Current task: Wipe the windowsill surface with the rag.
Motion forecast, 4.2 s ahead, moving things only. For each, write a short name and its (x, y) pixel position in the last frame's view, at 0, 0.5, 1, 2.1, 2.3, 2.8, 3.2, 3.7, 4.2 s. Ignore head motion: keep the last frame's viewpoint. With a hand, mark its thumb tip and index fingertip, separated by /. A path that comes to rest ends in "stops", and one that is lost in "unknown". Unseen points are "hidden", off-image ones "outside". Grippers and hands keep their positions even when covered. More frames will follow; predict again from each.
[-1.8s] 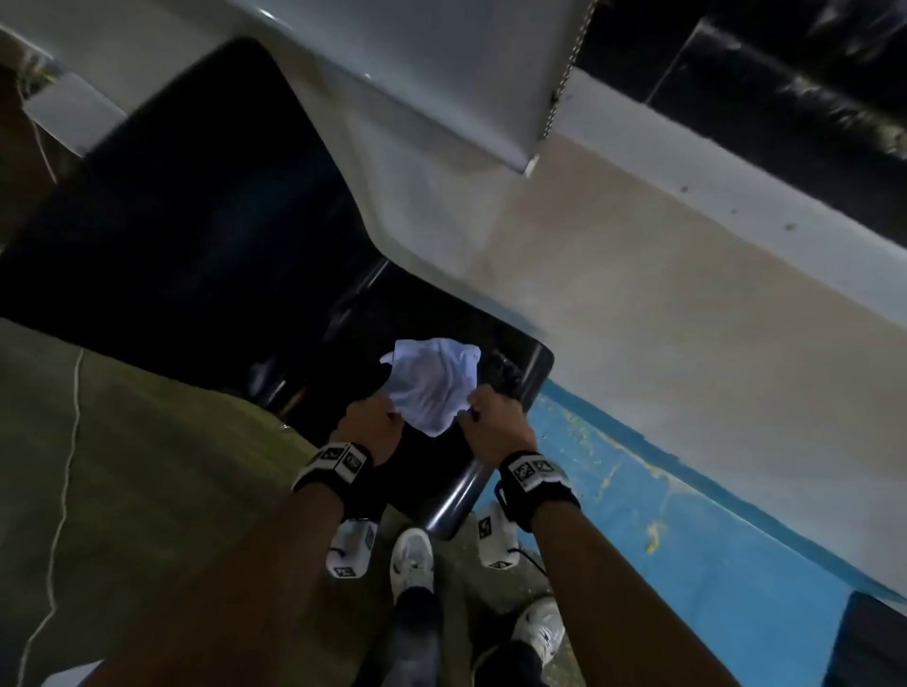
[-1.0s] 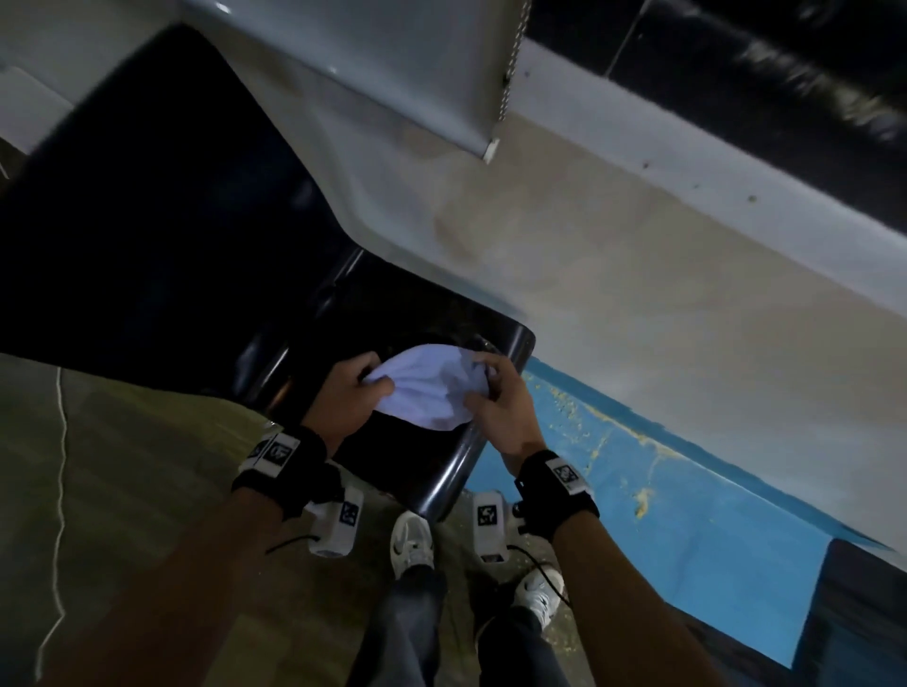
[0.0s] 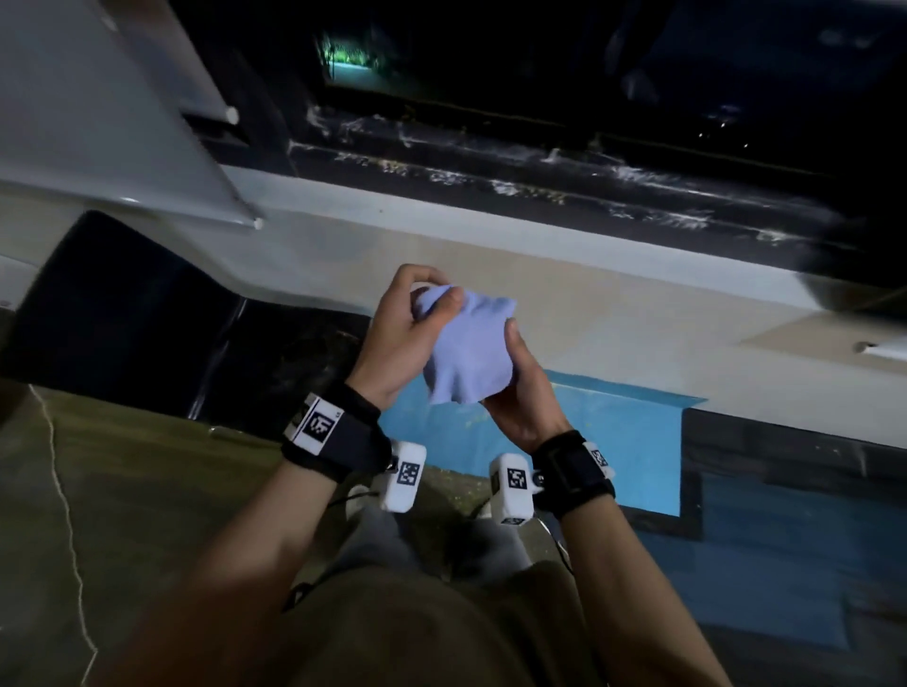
light purple rag: (468, 347) (620, 310) (760, 222) (809, 194) (809, 195) (809, 198) stops
left hand: (453, 295)/(443, 289) (631, 289)/(616, 283) (757, 202)/(749, 223) (699, 180)/(686, 150) (693, 186)/(684, 153) stops
right hand: (509, 323)/(470, 328) (650, 275)/(612, 288) (748, 226)/(745, 221) (817, 217)/(820, 192) (781, 207)/(793, 183) (818, 223)/(818, 195) (828, 223)/(828, 198) (823, 216)/(820, 204) (830, 223)/(831, 201)

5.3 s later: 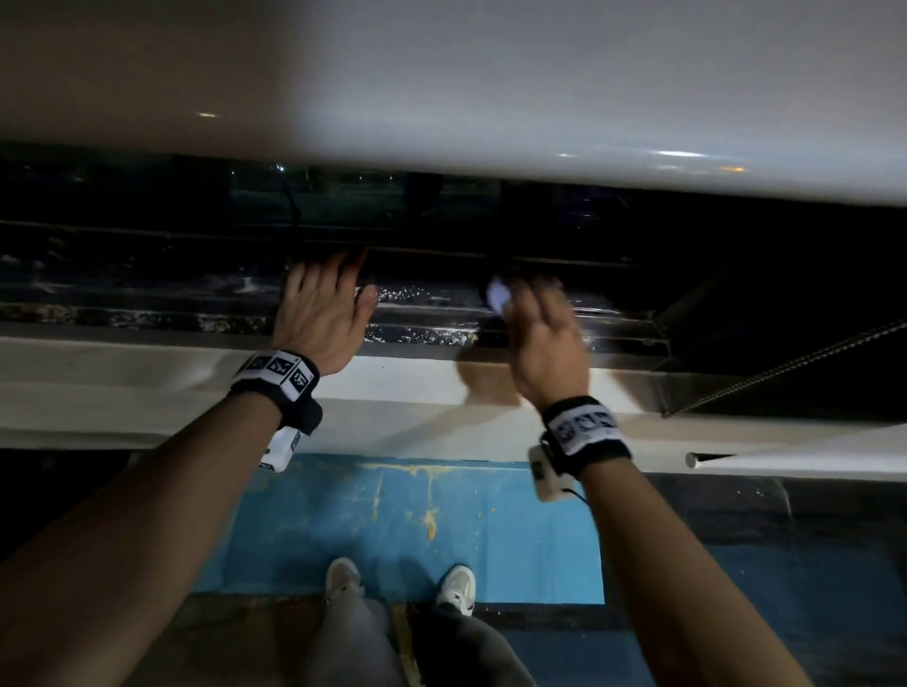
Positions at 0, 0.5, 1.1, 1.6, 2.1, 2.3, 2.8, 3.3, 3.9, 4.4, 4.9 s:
light purple rag: (500, 296) (454, 286) (484, 292) (458, 302) (442, 298) (440, 303) (414, 301) (399, 296) (403, 291) (399, 295) (379, 383)
left hand: (366, 287)/(355, 249) (457, 295)/(452, 269) (482, 301)/(473, 276) (468, 319)/(470, 288) (433, 307)/(447, 270) (431, 309)/(431, 279) (404, 314)/(405, 281) (401, 311)/(397, 264) (390, 324)/(389, 290) (379, 341)/(379, 310) (364, 344)/(380, 358)
right hand: (518, 308)/(518, 281) (495, 285)/(488, 267) (509, 307)/(518, 271) (507, 299)/(511, 263) (503, 300)/(512, 265) (504, 300)/(512, 263) (502, 301)/(509, 262) (501, 300)/(510, 263) (501, 303)/(510, 267) (487, 310)/(494, 284) (386, 344)/(388, 344)

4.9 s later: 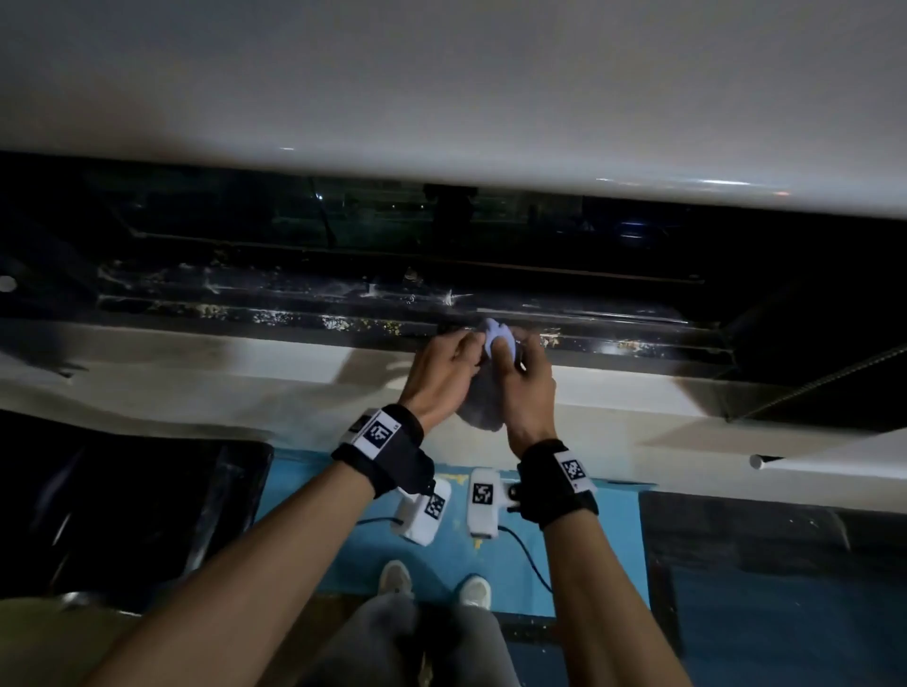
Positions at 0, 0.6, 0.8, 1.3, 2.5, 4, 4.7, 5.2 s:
light purple rag: (490, 371) (513, 324) (515, 324) (459, 295) (465, 332) (392, 331) (374, 292) (343, 319)
left hand: (482, 337)/(491, 351) (425, 283)/(413, 268) (426, 282)/(414, 268) (425, 283)/(416, 268) (424, 281)/(413, 266) (359, 297)/(352, 266) (354, 297)/(351, 267) (319, 318)/(316, 291)
right hand: (499, 338)/(497, 339) (465, 324)/(462, 314) (471, 323)/(465, 316) (467, 336)/(459, 316) (482, 333)/(461, 306) (400, 320)/(381, 304) (387, 315)/(368, 304) (342, 302)/(345, 307)

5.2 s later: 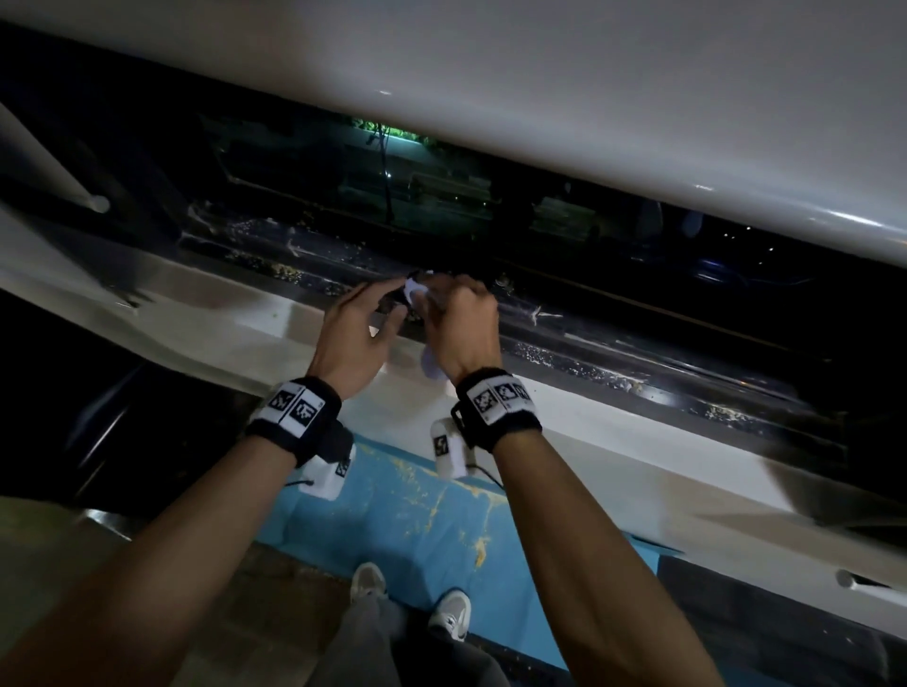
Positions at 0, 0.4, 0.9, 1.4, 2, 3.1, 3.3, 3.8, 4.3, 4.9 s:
light purple rag: (422, 314) (415, 299) (454, 302) (448, 295) (446, 297) (441, 297) (443, 281) (431, 296) (411, 283) (411, 291)
left hand: (399, 307)/(401, 278) (419, 277)/(398, 257) (452, 302)/(446, 287) (436, 285)/(448, 273) (443, 294)/(457, 279) (435, 294)/(452, 280) (438, 255)/(454, 242) (427, 292)/(444, 276) (407, 287)/(423, 256) (402, 312)/(423, 279)
right hand: (426, 297)/(427, 302) (494, 281)/(486, 261) (490, 291)/(489, 268) (487, 298)/(493, 273) (477, 290)/(494, 276) stops

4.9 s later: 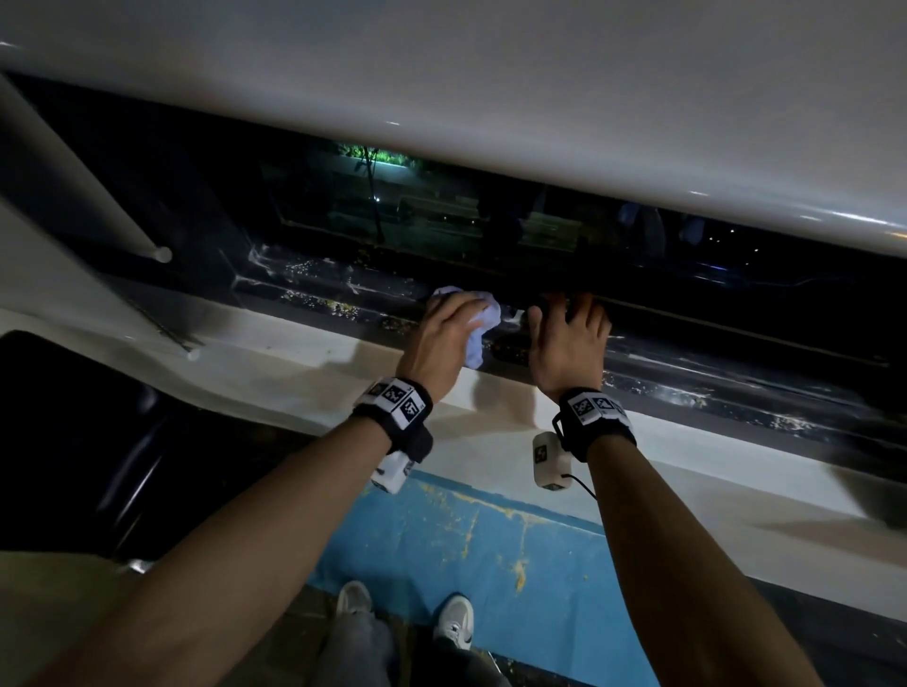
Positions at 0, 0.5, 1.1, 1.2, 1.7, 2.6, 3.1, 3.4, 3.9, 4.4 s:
light purple rag: (476, 322) (438, 368) (363, 371) (397, 347) (520, 337) (453, 306) (383, 284) (371, 274) (276, 285) (277, 257)
left hand: (468, 342)/(487, 309) (434, 347)/(442, 336) (330, 340)/(343, 330) (314, 331)/(326, 321) (284, 294)/(288, 255) (255, 315)/(274, 257) (251, 319)/(271, 259) (236, 323)/(248, 287) (231, 259)/(248, 251) (284, 251)/(270, 232)
right hand: (538, 313)/(552, 304) (529, 325)/(537, 299) (356, 313)/(389, 324) (388, 294)/(428, 301) (486, 307)/(507, 277) (406, 286)/(408, 282) (335, 275)/(334, 265) (317, 267)/(313, 251) (285, 252)/(285, 240) (356, 368)/(352, 358)

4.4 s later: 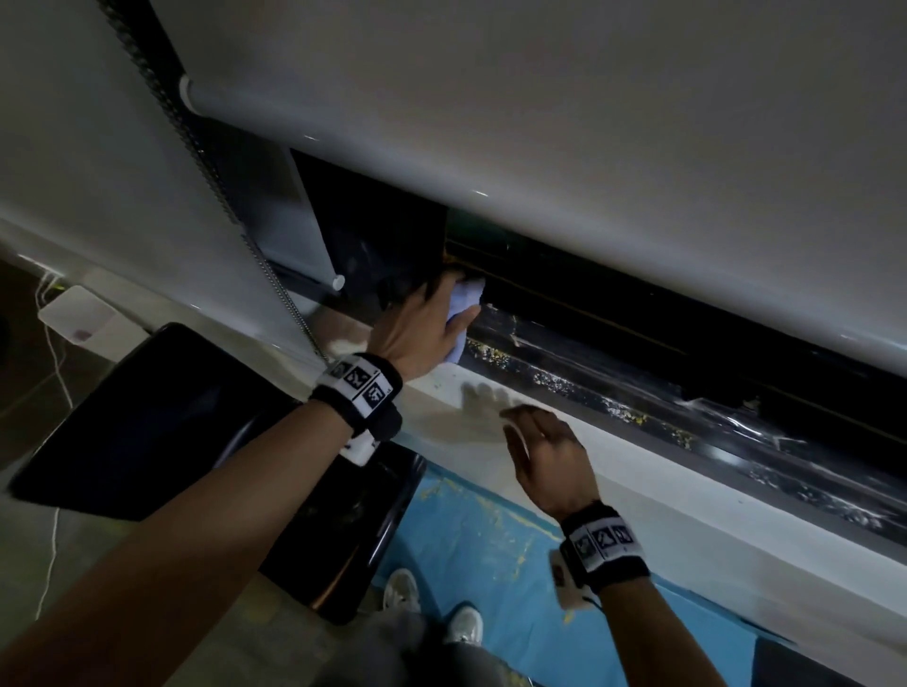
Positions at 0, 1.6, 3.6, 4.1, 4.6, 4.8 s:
light purple rag: (461, 309) (420, 308) hidden hidden (507, 337) (525, 346)
left hand: (472, 306)/(455, 281) (485, 295)/(485, 279) unknown
right hand: (513, 427)/(505, 412) (545, 453)/(531, 416) unknown

